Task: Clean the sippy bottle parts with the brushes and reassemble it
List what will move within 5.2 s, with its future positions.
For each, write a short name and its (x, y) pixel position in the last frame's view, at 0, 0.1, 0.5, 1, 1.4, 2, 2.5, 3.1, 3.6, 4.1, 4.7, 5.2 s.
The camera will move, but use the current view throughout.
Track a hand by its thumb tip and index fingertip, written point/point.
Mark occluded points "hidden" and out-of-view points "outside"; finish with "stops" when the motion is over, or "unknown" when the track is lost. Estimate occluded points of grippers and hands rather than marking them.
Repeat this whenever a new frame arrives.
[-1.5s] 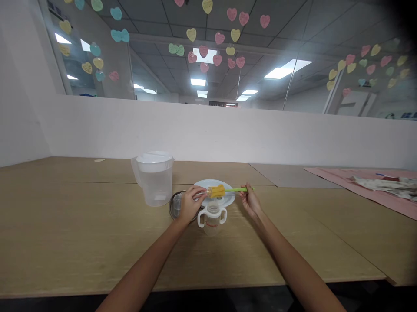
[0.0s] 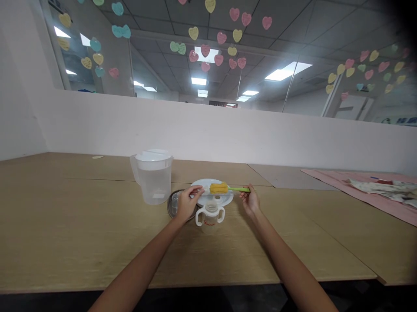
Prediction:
yellow sponge brush with green handle: (230, 189) (230, 190) (230, 193) (231, 193) (232, 194) (235, 190) (228, 195) (228, 193) (228, 190) (222, 190) (228, 191) (227, 192)
white collar with clear spout: (216, 198) (216, 198) (216, 198) (216, 198) (216, 198) (216, 198) (208, 199) (207, 197) (205, 190) (205, 192) (187, 197) (186, 201)
left hand: (202, 191)/(202, 189) (196, 187)/(197, 187) (186, 192)/(189, 190) (186, 197)/(190, 195) (187, 198)/(189, 194) (191, 197)/(194, 194) (205, 200)/(206, 197) (207, 200)/(208, 195) (204, 197)/(203, 194) (204, 199)/(203, 189) (187, 200)/(191, 194) (192, 201)/(186, 199)

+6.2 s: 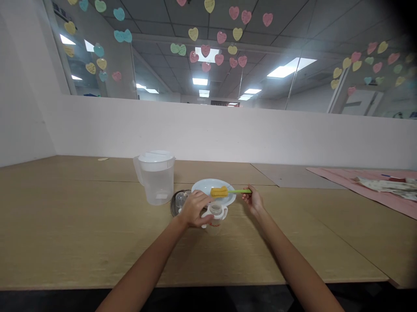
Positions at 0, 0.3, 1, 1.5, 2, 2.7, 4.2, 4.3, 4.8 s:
yellow sponge brush with green handle: (231, 192) (232, 191) (229, 185) (221, 190) (244, 187) hidden (238, 209) stops
clear sippy bottle with white handles: (215, 217) (224, 216) (196, 190) (200, 189) (195, 186) (222, 215) stops
clear weighted straw with round disc: hidden (182, 208) (182, 208) (182, 208) (182, 208) (182, 208) (185, 176) (186, 177) (208, 198)
thin wire straw brush: hidden hidden hidden hidden (216, 194) (216, 194) (220, 195) (222, 194) (228, 188)
left hand: (214, 216)/(214, 204) (226, 221)/(226, 206) (204, 195)/(202, 181) (200, 195)/(210, 186) (200, 190)/(193, 177) (224, 222)/(223, 200) (184, 181)/(186, 183) (188, 180)/(190, 182) (207, 195)/(210, 196)
right hand: (248, 186)/(247, 188) (249, 186)/(248, 188) (246, 179)/(242, 184) (237, 183)/(233, 187) (254, 186)/(255, 191) (234, 202)/(235, 204) (234, 191)/(232, 187) (238, 189)/(236, 186) (248, 183)/(249, 182)

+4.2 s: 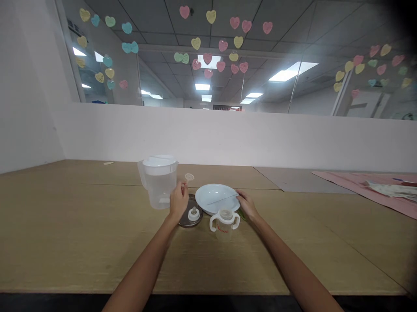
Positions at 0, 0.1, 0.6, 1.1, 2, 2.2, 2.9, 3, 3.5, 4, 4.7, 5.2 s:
clear weighted straw with round disc: (188, 180) (188, 181) (211, 202) (210, 202) (213, 203) (212, 202) (212, 200) (212, 200) (213, 203) stops
thin wire straw brush: (222, 199) (224, 199) (231, 193) (229, 193) (230, 193) (231, 193) (230, 193) (230, 193) (230, 194) (226, 196) (221, 196) (216, 200)
left hand: (187, 185)/(188, 187) (190, 184)/(193, 186) (209, 199)/(212, 200) (208, 198)/(211, 200) (212, 202)/(214, 204) (212, 201)/(213, 203) (211, 201)/(213, 204) (211, 201)/(213, 201) (212, 203)/(214, 204) (212, 202)/(214, 202) (216, 203)/(217, 201) (214, 201)/(217, 199)
right hand: (237, 196)/(234, 191) (241, 193)/(239, 190) (251, 187)/(252, 186) (252, 186)/(252, 184) (252, 185)/(252, 183) (254, 185)/(254, 183) (253, 185)/(252, 183) (252, 185)/(252, 183) (253, 184)/(252, 183) (246, 187)/(245, 185) (235, 189)/(235, 188) (225, 201)/(220, 202)

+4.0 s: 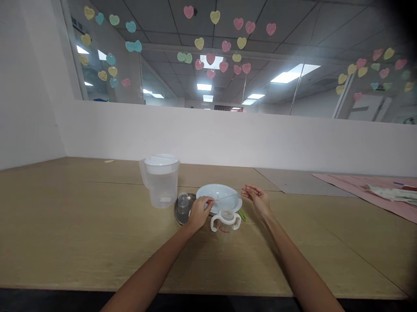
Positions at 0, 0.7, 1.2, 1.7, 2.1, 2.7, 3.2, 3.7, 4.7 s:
thin wire straw brush: (229, 196) (227, 196) (221, 200) (221, 200) (224, 198) (225, 197) (227, 198) (224, 199) (220, 199)
left hand: (213, 202)/(215, 202) (217, 203)/(218, 201) (215, 201)/(218, 199) (216, 202)/(220, 199) (215, 201)/(217, 199) (217, 200)/(220, 197) (219, 201)/(222, 200) (217, 201)/(219, 199) (219, 198)/(223, 194)
right hand: (248, 188)/(246, 186) (237, 189)/(236, 188) (226, 202)/(222, 202) (227, 202)/(222, 202) (230, 199)/(226, 197) (233, 198)/(228, 194) (237, 202)/(232, 195) (233, 199)/(227, 194) (226, 204)/(218, 197)

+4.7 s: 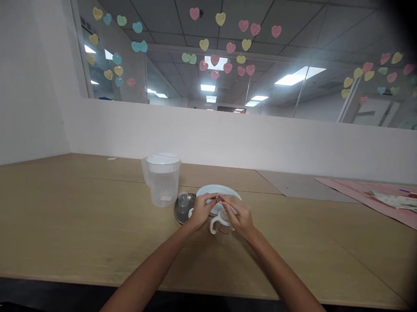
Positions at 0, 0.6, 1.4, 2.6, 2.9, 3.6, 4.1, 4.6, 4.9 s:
clear weighted straw with round disc: (217, 198) (221, 201) (216, 202) (206, 186) (213, 195) (206, 190) (217, 198) (210, 202) hidden
thin wire straw brush: (220, 199) (226, 204) (246, 200) (226, 196) (227, 197) (226, 197) (228, 197) (226, 198) (224, 199)
left hand: (219, 198)/(223, 195) (222, 202)/(227, 201) (216, 202)/(220, 202) (207, 189)/(209, 188) (213, 196)/(215, 197) (209, 193)/(210, 191) (217, 198)/(218, 197) (207, 203)/(213, 203) (196, 207)/(200, 202)
right hand: (225, 205)/(218, 197) (231, 207)/(227, 206) (265, 205)/(259, 201) (237, 197)/(234, 197) (237, 197)/(233, 197) (236, 197)/(232, 198) (235, 198)/(232, 199) (239, 196)/(236, 198) (242, 196)/(239, 198)

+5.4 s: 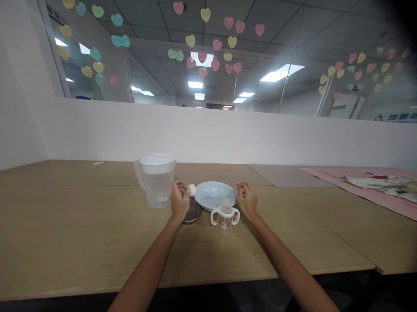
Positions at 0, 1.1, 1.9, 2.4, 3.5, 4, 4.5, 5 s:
white collar with clear spout: (190, 190) (226, 205) (230, 199) (228, 201) (224, 207) stops
left hand: (188, 191)/(186, 184) (211, 201)/(216, 200) (231, 218)/(232, 210) (223, 210)/(220, 203) (228, 219)/(221, 198) (226, 218)/(220, 203) stops
right hand: (240, 188)/(236, 188) (220, 210)/(224, 200) (231, 196)/(235, 192) (228, 201)/(232, 194) (229, 204)/(228, 197) (226, 199)/(224, 199) (229, 194)/(224, 200) (225, 192)/(222, 201)

